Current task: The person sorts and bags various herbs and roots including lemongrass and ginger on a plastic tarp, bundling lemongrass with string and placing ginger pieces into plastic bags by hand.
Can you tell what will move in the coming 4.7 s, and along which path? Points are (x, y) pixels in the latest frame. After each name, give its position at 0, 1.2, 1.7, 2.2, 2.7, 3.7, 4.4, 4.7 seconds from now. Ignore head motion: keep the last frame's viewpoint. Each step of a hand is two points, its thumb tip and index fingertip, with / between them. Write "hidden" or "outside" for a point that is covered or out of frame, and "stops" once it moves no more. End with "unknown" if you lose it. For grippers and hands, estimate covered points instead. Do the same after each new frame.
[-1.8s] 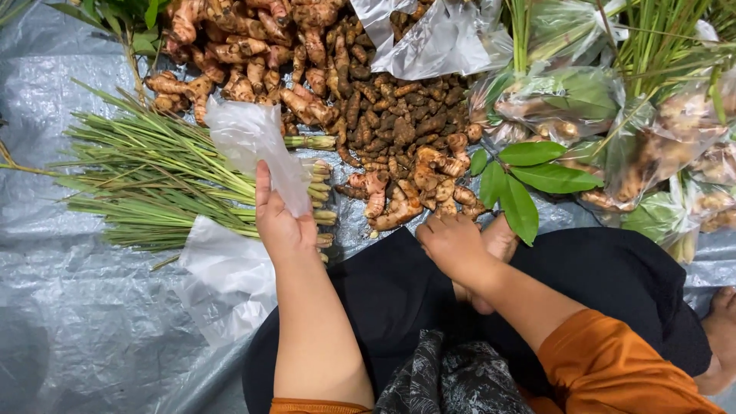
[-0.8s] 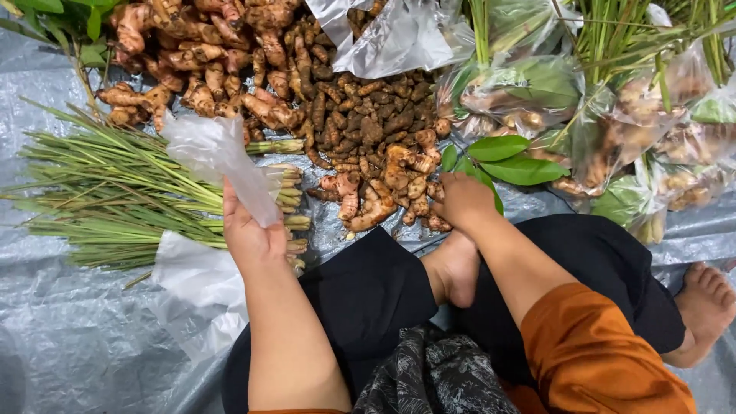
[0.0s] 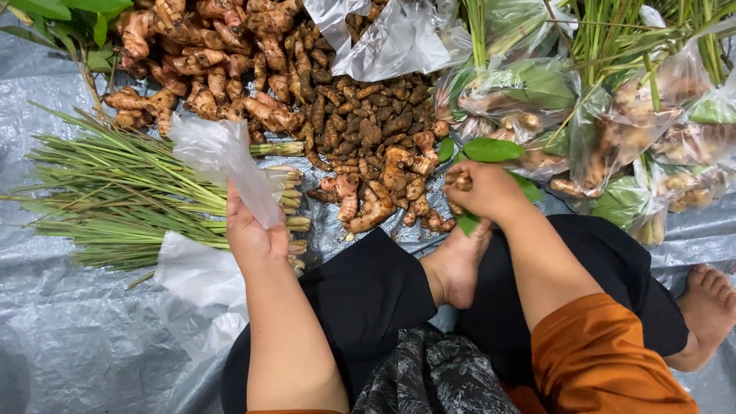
clear plastic bag: (224, 163) (371, 187) (372, 195) (377, 190) (380, 192) (378, 194) (403, 191) (395, 169)
handful of small brown roots: (460, 184) (460, 156) (374, 192) (376, 191) (378, 191) (376, 195) (398, 187) (391, 166)
left hand: (247, 193)/(234, 177) (343, 205)/(334, 175) (355, 211)/(347, 179) (354, 204)/(346, 176) (378, 206)/(348, 176) (323, 201)/(328, 164) (346, 179)/(352, 177) (341, 169)/(351, 166)
right hand: (449, 191)/(457, 169) (454, 169)/(448, 137) (392, 198)/(402, 169) (396, 186)/(398, 156) (402, 190)/(421, 145) (421, 188)/(429, 172) (448, 169)/(453, 153) (429, 173)/(434, 141)

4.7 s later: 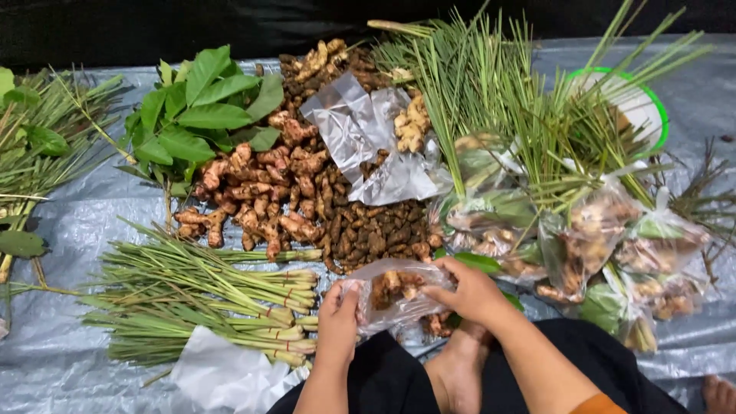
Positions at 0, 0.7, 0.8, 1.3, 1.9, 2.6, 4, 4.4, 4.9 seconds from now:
clear plastic bag: (397, 292) (402, 278) (401, 278) (395, 275) (376, 263) stops
handful of small brown roots: (396, 287) (404, 272) (404, 272) (394, 276) (389, 275) (380, 273) stops
large pale ginger root: (412, 123) (411, 110) (413, 104) (454, 115) (383, 269) (389, 315) (408, 364) (400, 352) (412, 369)
crumpled translucent plastic bag: (412, 170) (412, 170) (395, 128) (409, 203) stops
left hand: (353, 289)/(363, 286) (377, 292)/(381, 291) (377, 292)/(382, 291) (381, 297)/(379, 278) (336, 303)/(347, 264) (385, 312)/(371, 286) (426, 375)/(396, 379) (409, 378)/(397, 357) (430, 405)/(399, 389)
right hand: (429, 294)/(434, 266) (417, 137)/(412, 116) (422, 128)/(417, 107) (474, 143)/(484, 117) (435, 258)/(423, 239) (408, 335)/(412, 302) (438, 397)/(436, 373) (425, 376)/(422, 344) (435, 391)/(430, 364)

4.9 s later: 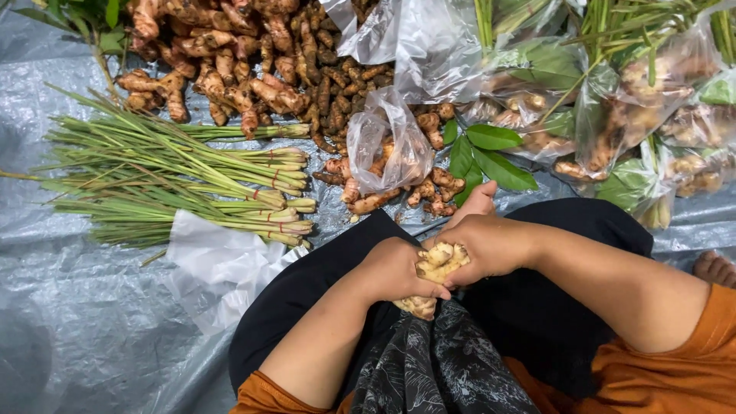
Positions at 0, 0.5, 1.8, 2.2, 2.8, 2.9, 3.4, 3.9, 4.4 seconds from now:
large pale ginger root: (435, 270) (432, 271) (424, 198) (419, 217) (427, 274) (427, 274) (443, 299) (451, 302) (435, 259)
left hand: (443, 298)/(408, 282) (441, 294)/(406, 282) (437, 236)/(422, 212) (386, 199)/(363, 170) (430, 285)/(413, 269) (431, 285)/(415, 272) (433, 313)/(423, 289) (428, 318)/(432, 285) (429, 268)/(416, 255)
right hand: (448, 285)/(441, 257) (449, 294)/(437, 267) (430, 221)/(436, 209) (439, 225)/(440, 212) (432, 261)/(426, 247) (431, 266)/(428, 252) (440, 288)/(446, 285) (442, 265)/(445, 271) (463, 232)/(453, 230)

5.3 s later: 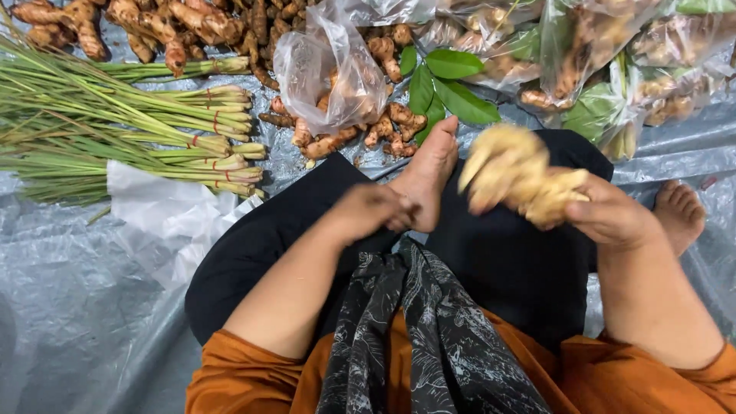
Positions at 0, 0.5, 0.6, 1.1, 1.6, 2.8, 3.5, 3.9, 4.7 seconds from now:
large pale ginger root: (520, 178) (443, 178) (429, 180) (438, 151) (414, 197) (414, 233) (423, 254) (437, 246) (412, 149)
pale ginger chunk: hidden hidden hidden hidden hidden hidden hidden (402, 273) (213, 108)
left hand: (399, 207)/(397, 214) (376, 174)/(375, 183) (403, 213)/(402, 218) (414, 202)/(410, 186) (401, 212)/(395, 181) (421, 258)/(402, 237) (427, 279)/(410, 259) (411, 301)/(415, 266) (211, 98)/(186, 101)
right hand: (570, 213)/(531, 192) (472, 209)/(466, 183) (458, 207)/(456, 189) (460, 179)/(456, 167) (432, 223)/(428, 208) (424, 252)/(431, 238) (438, 268)/(439, 257) (425, 267)/(421, 258) (411, 150)/(404, 137)

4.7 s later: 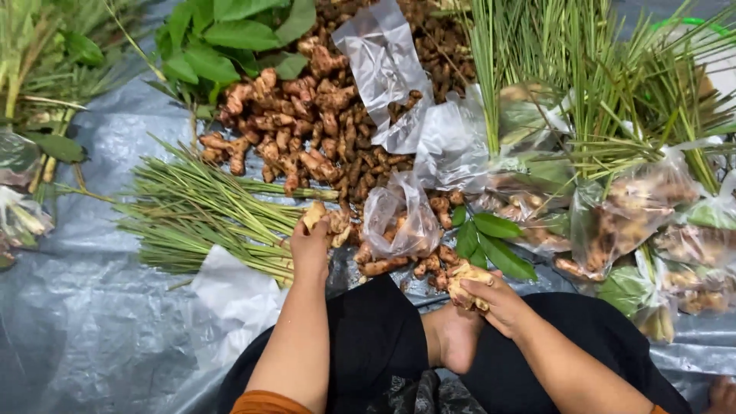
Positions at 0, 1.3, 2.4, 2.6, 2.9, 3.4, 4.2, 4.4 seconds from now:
clear plastic bag: (400, 219) (405, 227) (421, 241) (428, 248) (425, 245) (339, 297) (273, 276) (365, 244)
handful of small brown roots: (403, 228) (411, 231) (418, 237) (425, 245) (421, 242) (322, 290) (269, 275) (360, 242)
large pale ginger root: (469, 284) (436, 231) (421, 253) (423, 257) (427, 249) (341, 296) (273, 282) hidden
left hand: (327, 216)/(307, 212) (379, 237)/(387, 252) (380, 232)/(390, 235) (387, 238)/(395, 241) (388, 238)/(396, 239) (295, 268)/(287, 266) (211, 299)/(225, 301) (345, 285)/(336, 260)
right hand: (468, 285)/(463, 272) (428, 232)/(436, 218) (431, 242)/(433, 218) (449, 242)/(444, 235) (471, 233)/(469, 215) (444, 245)/(463, 215) (493, 251)/(495, 240) (475, 240)/(502, 221)

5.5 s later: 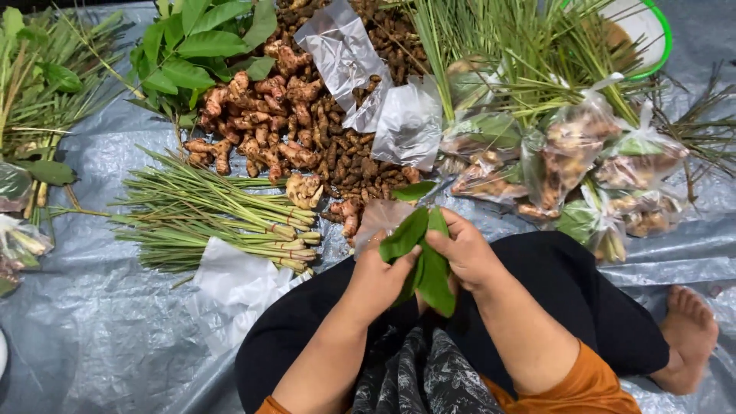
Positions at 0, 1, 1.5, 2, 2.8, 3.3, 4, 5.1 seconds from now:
clear plastic bag: (382, 224) (412, 270) (380, 271) (366, 262) (365, 247) (314, 252) (369, 217) (374, 208)
sprig of green leaves: (423, 253) (502, 272) (378, 268) (365, 262) (371, 243) (304, 250) (360, 217) (378, 202)
left hand: (419, 249)/(412, 242) (396, 269)/(393, 240) (365, 275)/(368, 243) (418, 295)/(415, 260) (340, 257)/(340, 235) (252, 249)/(248, 225) (320, 217)/(319, 198) (220, 238)/(226, 230)
right hand: (430, 231)/(426, 217) (536, 250)/(516, 220) (393, 272)/(381, 268) (364, 262)/(373, 248) (402, 244)/(393, 238) (438, 239)/(428, 221) (395, 198)/(389, 189) (384, 311)/(363, 303)

